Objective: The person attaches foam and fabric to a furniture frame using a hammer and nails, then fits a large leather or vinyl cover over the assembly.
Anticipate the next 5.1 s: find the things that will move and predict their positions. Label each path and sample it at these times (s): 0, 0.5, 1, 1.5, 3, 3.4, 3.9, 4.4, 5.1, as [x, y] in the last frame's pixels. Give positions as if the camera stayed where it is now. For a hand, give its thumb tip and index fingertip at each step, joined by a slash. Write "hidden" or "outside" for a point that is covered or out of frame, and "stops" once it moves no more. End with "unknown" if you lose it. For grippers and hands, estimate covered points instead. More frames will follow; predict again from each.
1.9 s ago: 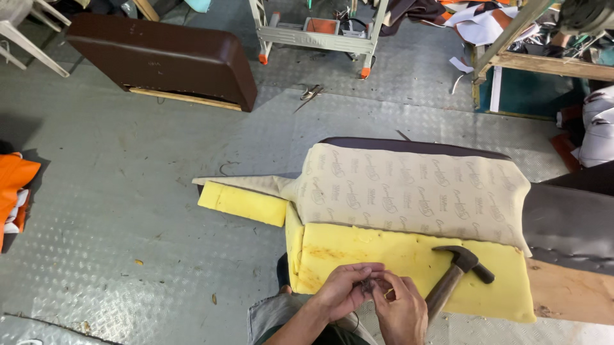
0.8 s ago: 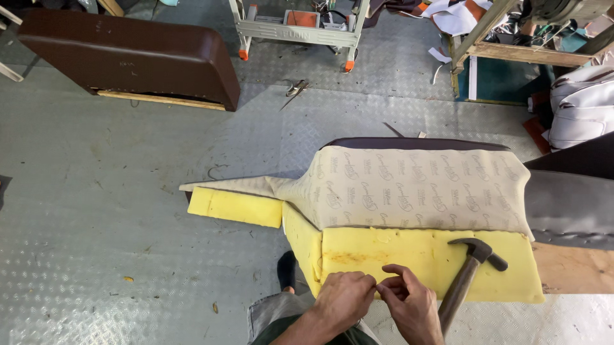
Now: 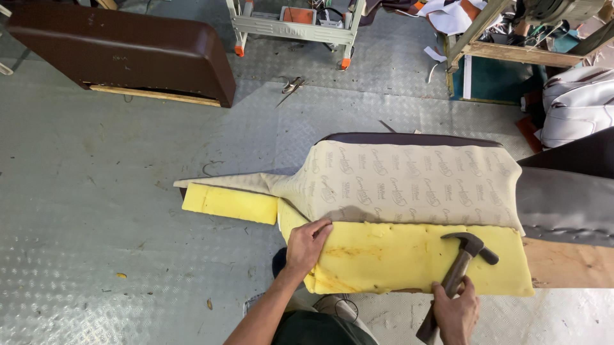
claw hammer with wooden handle: [457, 271] [432, 256] [372, 256] [377, 256] [384, 257] [384, 259] [402, 251] [409, 261] [401, 261]
left hand: [331, 227]/[329, 220] [332, 230]/[331, 223] [330, 227]/[329, 220] [336, 229]/[334, 224] [356, 233]/[354, 229] [356, 233]/[354, 231] [340, 233]/[339, 231] stops
right hand: [436, 286]/[467, 279] [421, 290]/[432, 270] [370, 288]/[382, 254] [376, 289]/[389, 255] [380, 284]/[398, 255] [379, 283]/[398, 255] [388, 286]/[413, 258] [383, 288]/[410, 266] [375, 284]/[397, 261]

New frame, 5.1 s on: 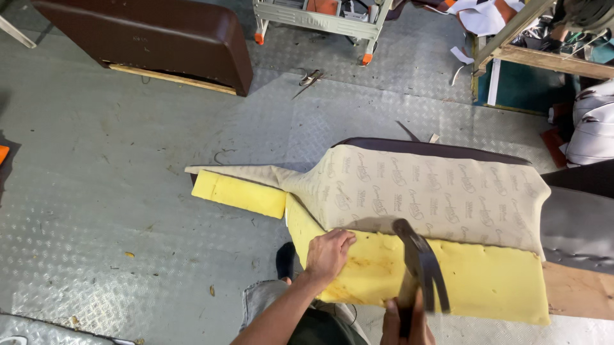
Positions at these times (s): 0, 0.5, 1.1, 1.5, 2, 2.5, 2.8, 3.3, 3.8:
claw hammer with wooden handle: [413, 278] [446, 285] [447, 292] [447, 292] [447, 292] [447, 292] [449, 280] [454, 278] [374, 269]
handful of small nails: hidden [335, 249] [368, 284] [367, 288] hidden hidden hidden hidden hidden
left hand: [353, 240]/[352, 237] [341, 228]/[352, 236] [366, 263]/[384, 259] [366, 266]/[385, 268] [373, 298]/[374, 296] [366, 295]/[366, 294] [336, 237]/[335, 233] stops
right hand: [384, 298]/[408, 277] [431, 311]/[456, 295] [375, 291]/[380, 282] [383, 292]/[383, 289] [385, 300]/[385, 301] [378, 301]/[379, 299] [424, 294]/[442, 283] [442, 294]/[464, 289] [373, 287]/[384, 257]

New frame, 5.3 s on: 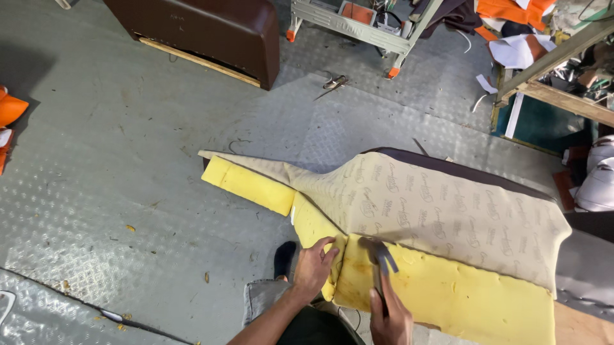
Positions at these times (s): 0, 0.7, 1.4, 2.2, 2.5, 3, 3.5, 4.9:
claw hammer with wooden handle: [378, 272] [390, 273] [460, 340] outside [555, 314] [547, 307] stops
brown leather cover with beige backing: [449, 216] [449, 216] [449, 216] [472, 237] [480, 264] [460, 270] [431, 273] [400, 306]
left hand: [337, 250]/[333, 239] [334, 249]/[331, 242] [392, 211]/[377, 208] [446, 220]/[436, 208] [424, 269]/[415, 259] [362, 232]/[368, 209] [328, 254]/[323, 252] [289, 324]/[292, 321]
right hand: [386, 298]/[400, 271] [380, 290]/[394, 267] outside/[477, 344] outside [549, 324]/[569, 319] [494, 282]/[503, 244] [477, 299]/[473, 283] outside

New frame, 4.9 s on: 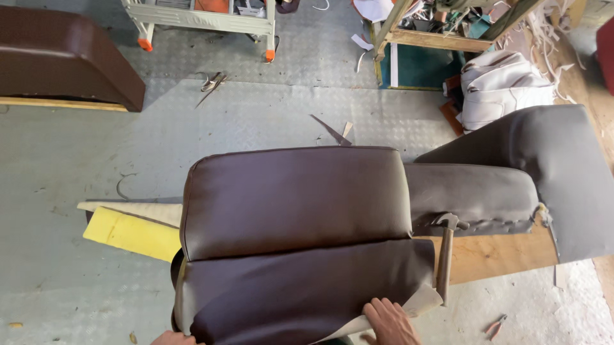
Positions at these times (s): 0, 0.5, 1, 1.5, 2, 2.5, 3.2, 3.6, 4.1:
brown leather cover with beige backing: [307, 292] [305, 288] [316, 263] [327, 190] [319, 189] [316, 186] [306, 189] [298, 193] [297, 194]
left hand: outside/[206, 344] outside/[228, 343] [293, 297]/[290, 295] [323, 152]/[310, 156] [331, 151]/[311, 158] [331, 149]/[313, 156] [338, 144]/[319, 149] stops
right hand: [371, 324]/[369, 315] [369, 317]/[379, 319] [437, 272]/[427, 255] [417, 246]/[408, 230] [410, 238]/[406, 232] [407, 230]/[407, 229] [418, 233]/[403, 228] [410, 233]/[405, 228] [423, 234]/[406, 227]

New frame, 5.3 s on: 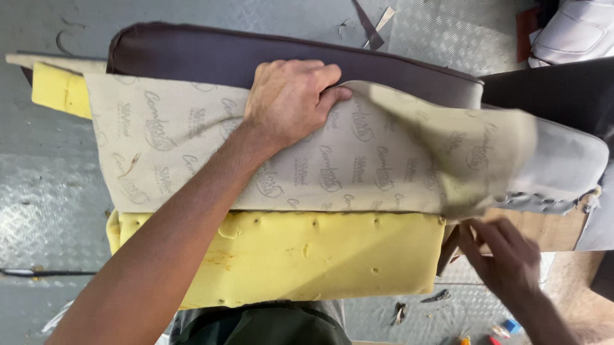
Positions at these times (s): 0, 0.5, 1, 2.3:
brown leather cover with beige backing: [293, 153] [328, 188] [293, 244] [297, 238]
left hand: [351, 94]/[324, 94] [353, 181]/[301, 181] [316, 342]/[287, 333] [147, 288]/[150, 283]
right hand: [459, 237]/[465, 227] [417, 273]/[422, 247] [404, 270]/[426, 256] [381, 286]/[390, 280]

